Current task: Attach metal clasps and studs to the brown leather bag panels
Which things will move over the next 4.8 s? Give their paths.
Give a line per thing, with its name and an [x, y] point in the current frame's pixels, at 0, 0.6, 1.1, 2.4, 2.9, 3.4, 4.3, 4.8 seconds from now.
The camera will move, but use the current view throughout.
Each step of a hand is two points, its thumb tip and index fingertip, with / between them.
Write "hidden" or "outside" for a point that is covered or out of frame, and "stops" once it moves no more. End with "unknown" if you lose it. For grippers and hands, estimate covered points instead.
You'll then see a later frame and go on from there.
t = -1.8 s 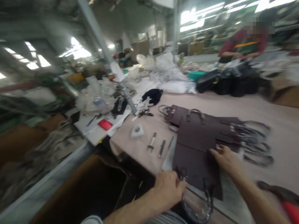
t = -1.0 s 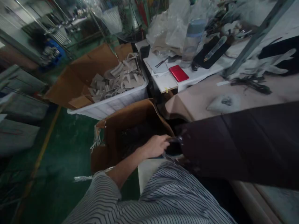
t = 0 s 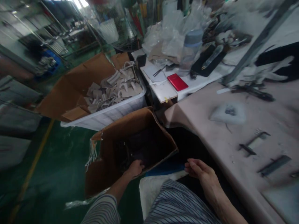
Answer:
brown leather bag panel with handles: [139, 149] [139, 149] [139, 149] hidden [140, 143] [141, 130] [138, 135] hidden
left hand: [143, 166]/[143, 164] [146, 164]/[144, 166] [148, 170]/[149, 171] unknown
right hand: [189, 160]/[188, 161] [211, 177]/[210, 174] [167, 129]/[162, 123] unknown

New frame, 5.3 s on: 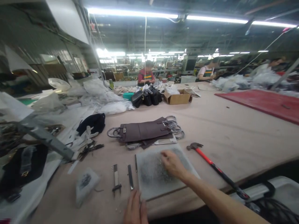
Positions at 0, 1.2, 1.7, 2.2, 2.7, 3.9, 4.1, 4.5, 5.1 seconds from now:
brown leather bag panel with handles: [145, 131] [155, 134] [157, 137] [160, 139] [163, 142] [162, 144] stops
silver two-pronged punch: [116, 179] [116, 179] [116, 179] [116, 179] [116, 179] [116, 174] [114, 177] [119, 174] [147, 166]
right hand: [163, 159]/[158, 156] [177, 136]/[176, 140] unknown

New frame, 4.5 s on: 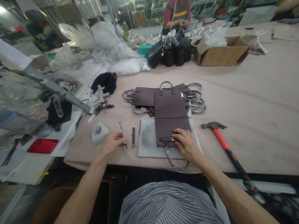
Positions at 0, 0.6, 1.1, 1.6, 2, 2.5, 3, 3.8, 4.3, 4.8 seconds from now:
silver two-pronged punch: [123, 134] [149, 135] [151, 139] [153, 140] [150, 142] [152, 143] [154, 139] [162, 134] stops
claw hammer with orange and black handle: [230, 153] [230, 153] [230, 153] [230, 153] [230, 153] [230, 153] [230, 153] [228, 149] [261, 124] [240, 139]
left hand: [130, 137]/[125, 138] [157, 137]/[157, 135] [158, 139]/[159, 136] [159, 139]/[160, 137] [158, 139]/[159, 138] [159, 140]/[160, 139] [160, 138]/[162, 138] [162, 139]/[166, 137] stops
right hand: [176, 140]/[172, 137] [176, 141]/[173, 137] [176, 141]/[173, 137] [176, 141]/[173, 137] [176, 141]/[173, 137] [176, 141]/[173, 136] [176, 140]/[173, 137] [224, 148]/[228, 148] [238, 131]/[234, 140] unknown

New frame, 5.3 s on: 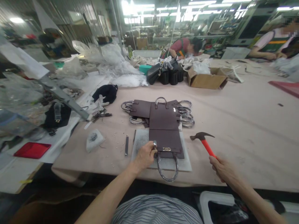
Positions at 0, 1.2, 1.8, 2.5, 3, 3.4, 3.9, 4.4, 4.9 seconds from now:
silver two-pronged punch: [155, 145] [155, 142] [161, 146] [163, 150] [162, 150] [163, 149] [166, 147] stops
claw hammer with orange and black handle: [213, 158] [211, 163] [211, 163] [211, 163] [211, 163] [211, 163] [211, 163] [210, 166] [230, 155]
left hand: [154, 150]/[157, 148] [161, 146]/[161, 145] [167, 150]/[167, 148] [167, 151]/[169, 150] [167, 151]/[169, 150] [168, 151]/[171, 150] stops
right hand: [210, 155]/[212, 163] [163, 156]/[166, 144] [175, 157]/[172, 154] [177, 159]/[172, 157] [177, 157]/[174, 156] [177, 156]/[174, 156] [190, 156]/[189, 151] [203, 162]/[205, 164] [225, 155]/[231, 168]

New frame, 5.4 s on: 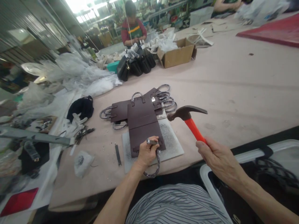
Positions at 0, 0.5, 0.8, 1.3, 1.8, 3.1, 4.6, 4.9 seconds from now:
silver two-pronged punch: [152, 142] [154, 140] [155, 140] [157, 138] [159, 138] [125, 127] [102, 149] [102, 149]
claw hammer with orange and black handle: [201, 140] [194, 139] [194, 132] [213, 120] [203, 137] [197, 133] stops
left hand: [156, 144]/[157, 142] [157, 143]/[159, 141] [158, 143]/[160, 142] [158, 143]/[160, 142] [159, 143]/[161, 143] [131, 131]/[132, 130] [131, 154]/[140, 153] [137, 154]/[145, 151]
right hand: [197, 142]/[204, 154] [190, 141]/[194, 149] [190, 134]/[200, 143] [200, 127]/[205, 134] [196, 140]/[201, 145] [162, 143]/[160, 134] [161, 146]/[156, 147] [164, 143]/[158, 144]

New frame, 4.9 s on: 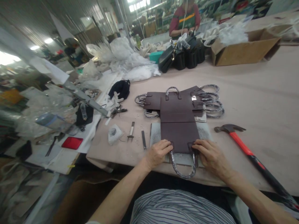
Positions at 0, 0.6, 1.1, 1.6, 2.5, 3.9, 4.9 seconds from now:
dark flat metal punch: [143, 139] [143, 138] [142, 139] [154, 135] [152, 136] [173, 142] [176, 142]
left hand: [166, 148]/[173, 148] [146, 139]/[141, 141] [146, 139]/[143, 138] [158, 136]/[155, 134] [157, 138]/[157, 136] [175, 145]/[177, 142] [177, 143]/[178, 142]

